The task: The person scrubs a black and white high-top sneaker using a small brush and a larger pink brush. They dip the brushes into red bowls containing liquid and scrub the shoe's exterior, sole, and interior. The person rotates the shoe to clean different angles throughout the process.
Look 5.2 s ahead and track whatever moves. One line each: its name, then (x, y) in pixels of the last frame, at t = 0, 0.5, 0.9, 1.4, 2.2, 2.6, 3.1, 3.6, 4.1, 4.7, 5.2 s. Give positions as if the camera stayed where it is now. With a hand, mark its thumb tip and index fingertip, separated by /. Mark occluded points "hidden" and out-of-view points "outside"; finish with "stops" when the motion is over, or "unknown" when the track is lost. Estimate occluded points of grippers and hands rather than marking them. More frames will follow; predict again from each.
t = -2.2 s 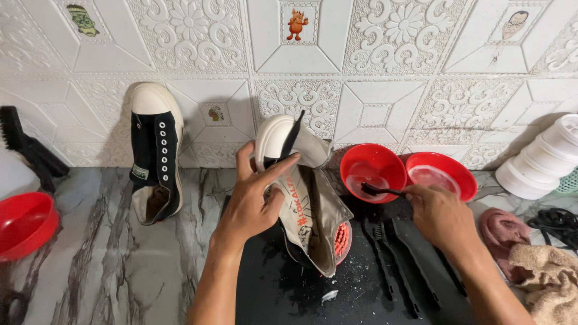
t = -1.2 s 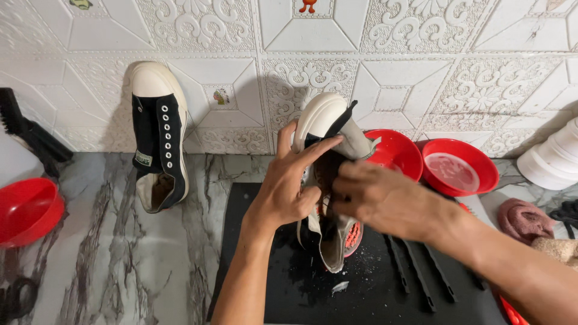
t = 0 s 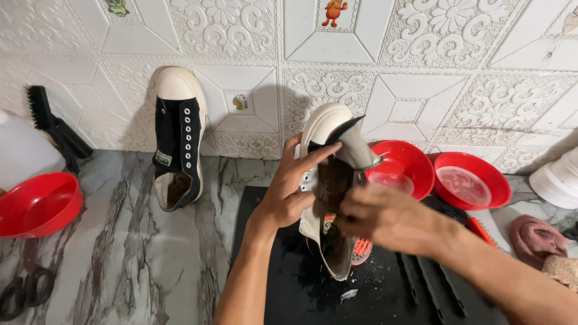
black and white high-top sneaker: (332, 188) (329, 188) (336, 193) (331, 189) (333, 197) (333, 198) (331, 197) (333, 196) (337, 194) (338, 198) (343, 198)
small black brush: (338, 227) (341, 203) (351, 184) (498, 190) (427, 191) (417, 196) (432, 173) (335, 205) (341, 213) (347, 222) (358, 201)
left hand: (308, 212)/(340, 153) (304, 212)/(333, 154) (306, 214)/(337, 153) (306, 191)/(324, 145) (307, 204)/(327, 148) (306, 206)/(325, 146) (303, 198)/(324, 146) (310, 199)/(330, 150) (310, 198)/(332, 153) (314, 188)/(331, 153) (319, 189)/(340, 160)
right hand: (354, 220)/(348, 217) (350, 211)/(346, 205) (365, 188)/(362, 186) (523, 209)/(508, 198) (440, 202)/(432, 201) (433, 207)/(426, 207) (451, 204)/(440, 189) (360, 259)/(345, 215) (369, 272)/(354, 229) (377, 273)/(363, 231) (380, 256)/(366, 214)

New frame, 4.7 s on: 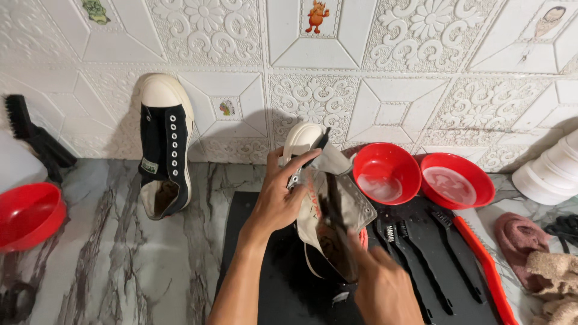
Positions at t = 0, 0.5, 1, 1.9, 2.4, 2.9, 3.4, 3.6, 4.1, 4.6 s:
black and white high-top sneaker: (326, 200) (331, 200) (327, 202) (323, 208) (324, 208) (315, 212) (321, 217) (319, 216) (326, 216) (327, 218)
small black brush: (337, 224) (348, 202) (333, 219) (421, 192) (379, 207) (317, 190) (316, 235) (322, 192) (346, 186) (341, 242)
left hand: (302, 191)/(318, 155) (307, 192)/(328, 162) (303, 194)/(321, 159) (300, 203)/(315, 180) (301, 204)/(319, 169) (295, 205)/(321, 169) (294, 211)/(322, 167) (300, 205)/(325, 163) (305, 207)/(327, 163) (303, 205)/(320, 164)
right hand: (367, 274)/(353, 232) (370, 256)/(355, 215) (358, 259)/(346, 224) (436, 212)/(422, 197) (400, 249)/(389, 216) (340, 245)/(324, 204) (349, 285)/(328, 236) (344, 241)/(334, 200) (355, 249)/(350, 204) (373, 290)/(351, 248)

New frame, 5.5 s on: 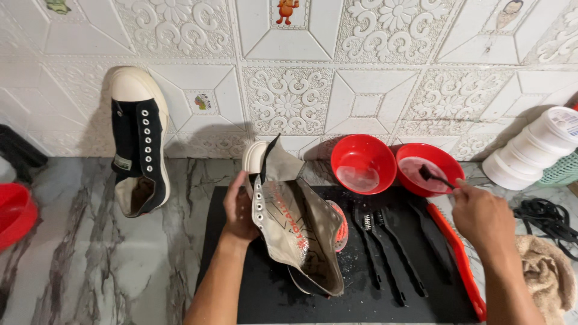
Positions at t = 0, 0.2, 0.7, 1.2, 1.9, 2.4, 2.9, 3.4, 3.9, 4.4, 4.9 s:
black and white high-top sneaker: (291, 218) (294, 218) (306, 223) (302, 221) (302, 222) (311, 220) (299, 221) (294, 220) (301, 220) (299, 214) (293, 212)
small black brush: (449, 184) (436, 164) (305, 205) (305, 212) (310, 246) (314, 224) (300, 248) (302, 248) (304, 248) (307, 244) hidden
left hand: (244, 179)/(268, 172) (246, 172)/(271, 156) (274, 170)/(302, 164) (280, 156)/(322, 165) (285, 176)/(313, 174) (290, 177)/(314, 170) (284, 167)/(299, 188) (285, 166)/(308, 186) (285, 169)/(308, 180) (269, 166)/(296, 170) (269, 164)/(299, 172)
right hand: (461, 197)/(457, 188) (448, 188)/(439, 178) (318, 203)/(316, 192) (317, 223)/(317, 225) (323, 229)/(329, 228) (320, 241)/(327, 244) (302, 248)/(306, 253) (294, 252)/(307, 252) (304, 248)/(316, 249) (324, 242)/(322, 247) (310, 225)/(307, 236)

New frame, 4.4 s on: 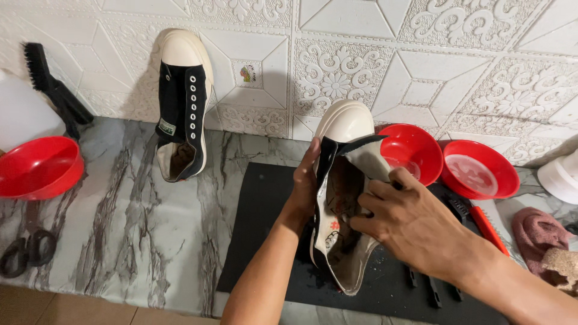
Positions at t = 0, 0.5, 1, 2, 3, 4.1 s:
small black brush: (350, 230) hidden hidden hidden (393, 181) (478, 214)
left hand: (317, 145)/(344, 153) (320, 143)/(351, 154) (322, 142)/(347, 169) (326, 146)/(353, 155) (320, 148)/(344, 138) (321, 150)/(348, 153)
right hand: (369, 230)/(365, 235) (358, 211)/(354, 222) (356, 226)/(343, 234) (368, 224)/(358, 227) (413, 197)/(394, 177) (494, 259)/(491, 225)

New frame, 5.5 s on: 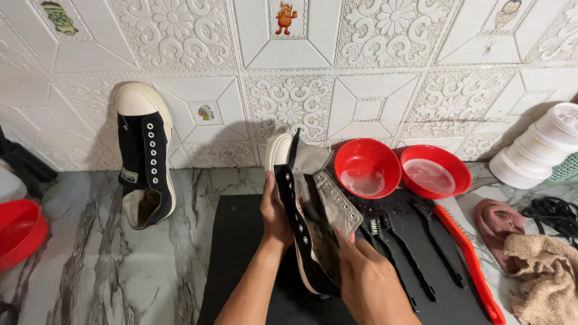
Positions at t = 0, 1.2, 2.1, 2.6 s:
black and white high-top sneaker: (307, 213) (301, 210) (295, 215) (293, 222)
small black brush: (329, 231) (310, 201) hidden hidden
left hand: (272, 178)/(293, 192) (266, 170)/(299, 168) (264, 174)/(292, 167) (261, 174)/(287, 172)
right hand: (347, 258)/(341, 229) (313, 235)/(316, 204) (304, 211)/(299, 173) (305, 214)/(291, 191)

